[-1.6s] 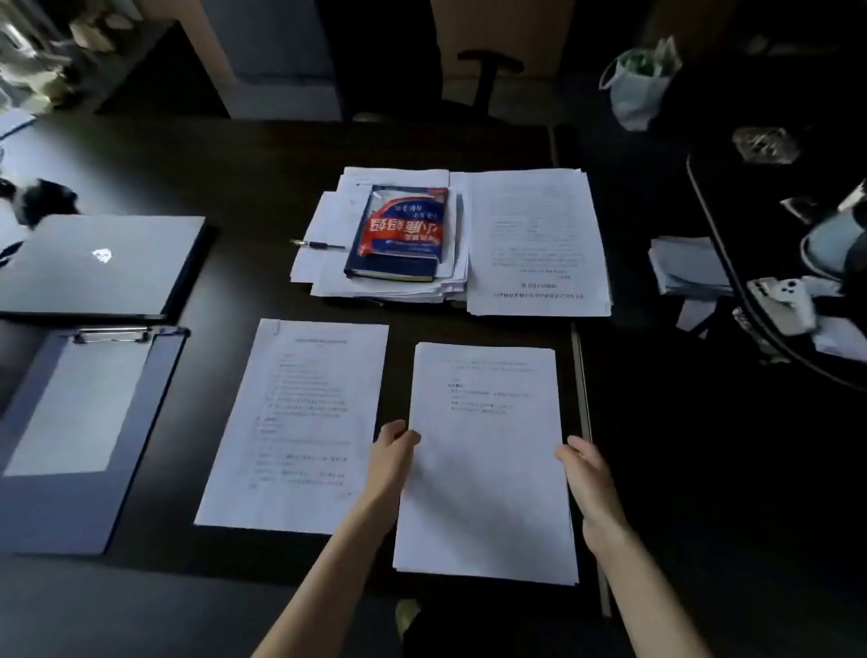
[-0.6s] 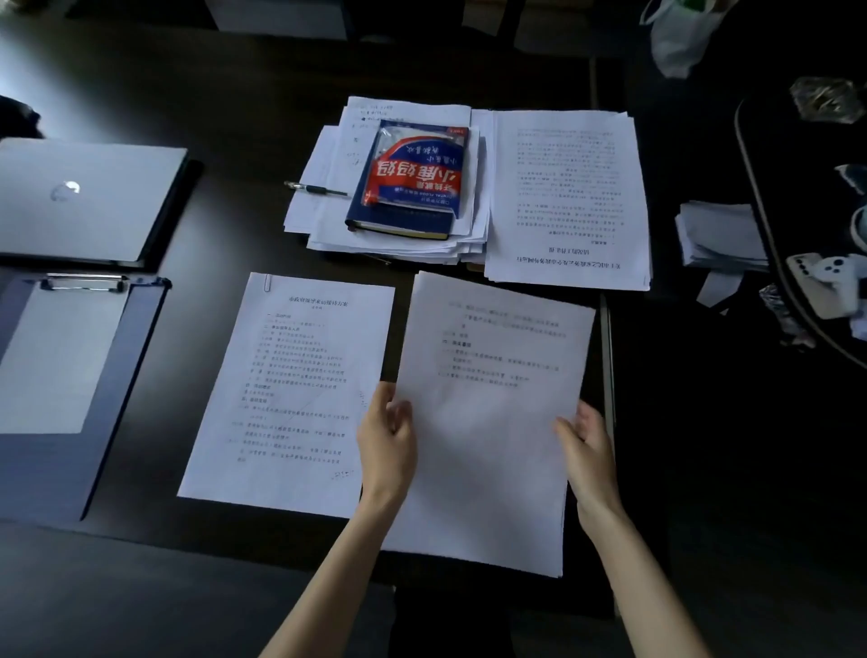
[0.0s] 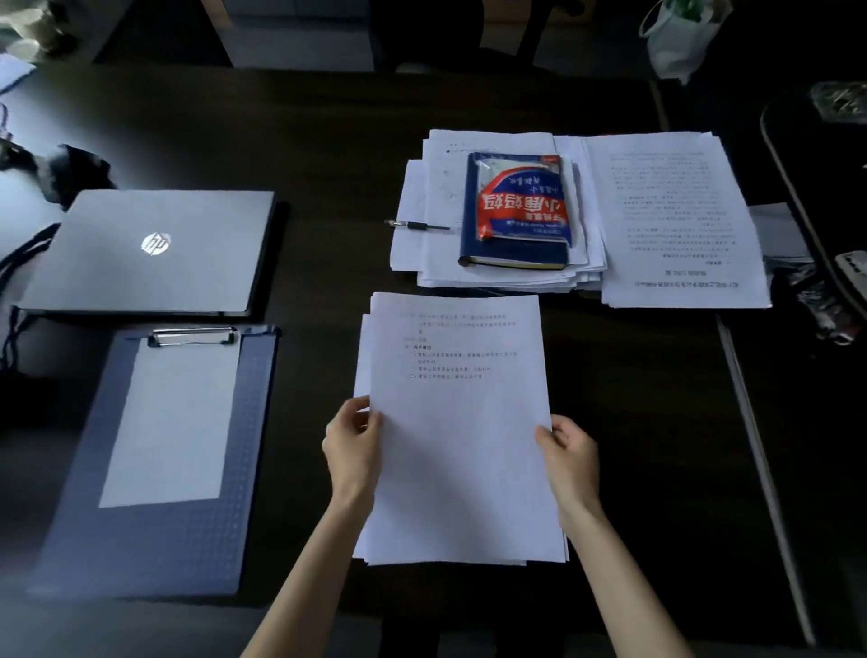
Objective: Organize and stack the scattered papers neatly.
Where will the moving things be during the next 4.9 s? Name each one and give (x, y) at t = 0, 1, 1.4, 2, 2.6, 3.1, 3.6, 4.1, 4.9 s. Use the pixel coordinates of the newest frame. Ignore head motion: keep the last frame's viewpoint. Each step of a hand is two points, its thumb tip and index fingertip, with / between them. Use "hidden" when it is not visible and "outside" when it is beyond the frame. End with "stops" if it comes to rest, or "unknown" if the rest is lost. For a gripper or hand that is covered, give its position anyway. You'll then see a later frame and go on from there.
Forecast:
stack of printed white papers: (461, 426) (437, 448) (445, 449) (410, 446) (410, 443) (437, 445) (430, 444) (430, 445) (442, 452)
left hand: (375, 407)/(378, 395) (365, 430)/(372, 415) (374, 435)/(363, 405) (407, 412)/(439, 433) (421, 425)/(409, 453) (409, 427)/(387, 450) (415, 423)/(422, 454) (420, 421)/(437, 449) (364, 415)/(351, 394)
right hand: (536, 431)/(525, 427) (498, 449)/(500, 439) (517, 455)/(522, 419) (422, 459)/(448, 407) (438, 452)/(459, 420) (527, 449)/(507, 434) (426, 466)/(468, 416) (484, 445)/(494, 416) (500, 445)/(519, 428)

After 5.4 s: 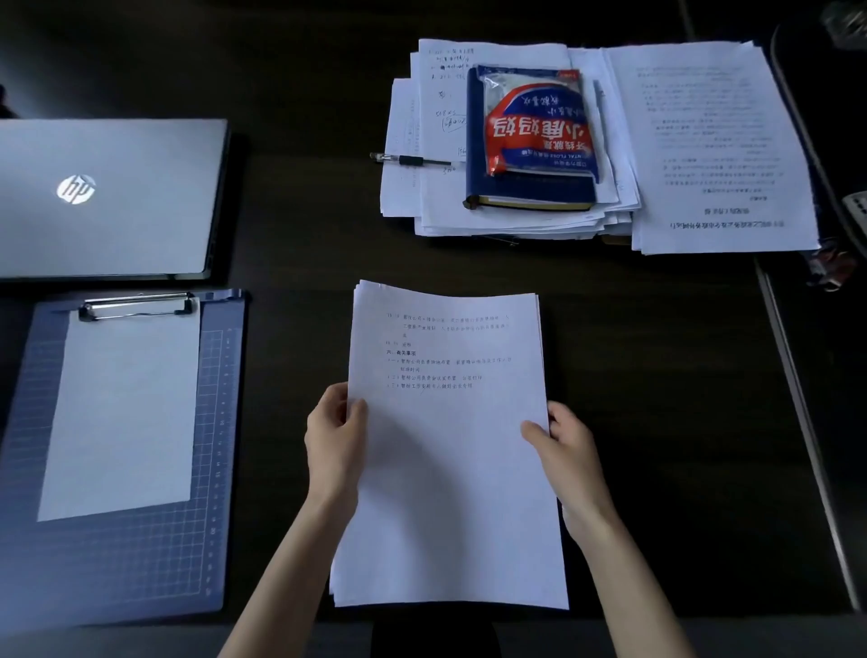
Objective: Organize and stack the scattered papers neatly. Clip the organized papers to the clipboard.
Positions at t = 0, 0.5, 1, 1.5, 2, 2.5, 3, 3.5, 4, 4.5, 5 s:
stack of printed white papers: (448, 445) (376, 448) (142, 487) (103, 478) (127, 468) (122, 464) (121, 458) (103, 458) (97, 460) (96, 464) (40, 433)
blue clipboard: (117, 450) (117, 450) (117, 450) (117, 450) (117, 450) (117, 450) (117, 450) (117, 450) (117, 450) (106, 461) (49, 428)
left hand: (361, 404)/(377, 392) (268, 416)/(275, 434) (43, 445)/(40, 463) (20, 439)/(4, 457) (29, 439)/(28, 461) (15, 445)/(26, 464) (24, 423)/(45, 436) (8, 420)/(32, 421) outside/(14, 383) outside/(23, 398) outside
right hand: (522, 431)/(512, 414) (453, 425)/(437, 398) (225, 458)/(217, 427) (209, 392)/(234, 357) (146, 314)/(157, 292) (150, 304)/(164, 310) (143, 307)/(163, 314) (152, 316)/(159, 305) (137, 330)/(155, 277) (183, 434)/(224, 404) (178, 414)/(203, 366)

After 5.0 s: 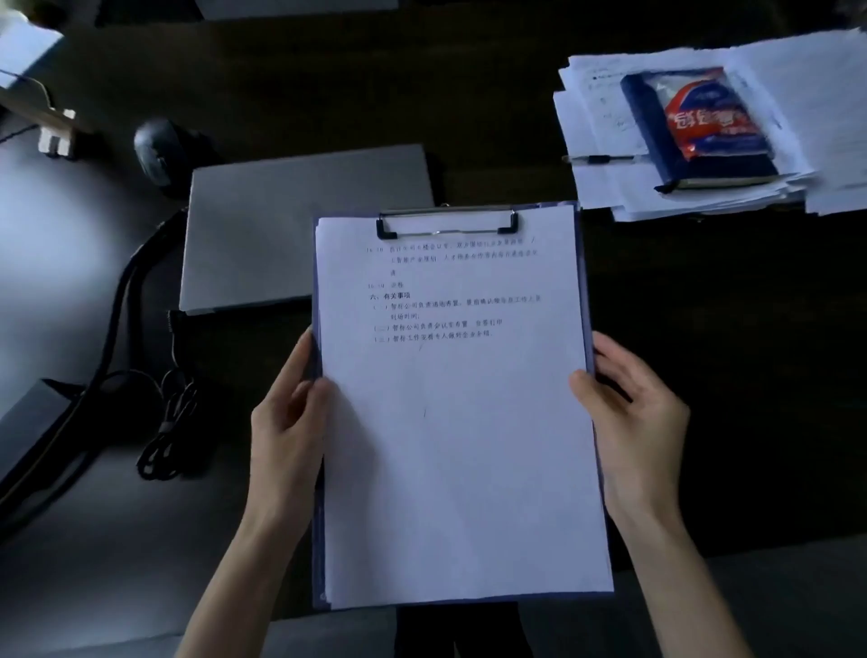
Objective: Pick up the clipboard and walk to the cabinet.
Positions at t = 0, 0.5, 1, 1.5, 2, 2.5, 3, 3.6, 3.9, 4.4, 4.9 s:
stack of printed white papers: (458, 404) outside hidden outside outside outside outside outside outside outside outside
blue clipboard: (457, 402) (779, 345) outside outside outside outside outside outside outside outside outside
left hand: (326, 376)/(312, 319) (681, 202)/(753, 98) unknown
right hand: (571, 375)/(586, 331) outside unknown

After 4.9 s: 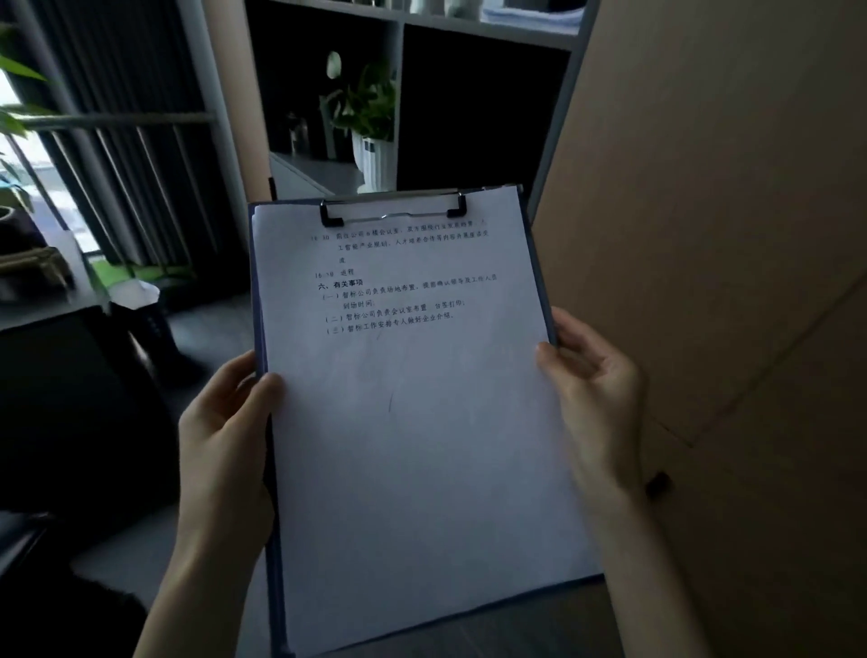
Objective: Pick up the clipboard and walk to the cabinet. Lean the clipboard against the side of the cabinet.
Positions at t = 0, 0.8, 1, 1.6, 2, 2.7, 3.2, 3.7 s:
stack of printed white papers: (413, 407) (362, 193) (377, 188) (405, 169) (414, 170) (431, 163) (445, 157) (454, 155)
blue clipboard: (412, 407) (362, 193) (376, 188) (402, 168) (410, 168) (427, 161) (442, 157) (450, 155)
left hand: (280, 369)/(291, 346) (311, 169)/(316, 164) (334, 160)/(337, 176) (380, 152)/(373, 171) (392, 171)/(389, 176) (411, 169)/(412, 173) (427, 170)/(417, 177) (432, 172)/(430, 179)
right hand: (535, 348)/(546, 304) (419, 194)/(429, 178) (428, 190)/(440, 173) (446, 179)/(460, 168) (438, 181)/(451, 178) (410, 222)/(422, 203) (422, 211)/(436, 195) (429, 210)/(444, 193)

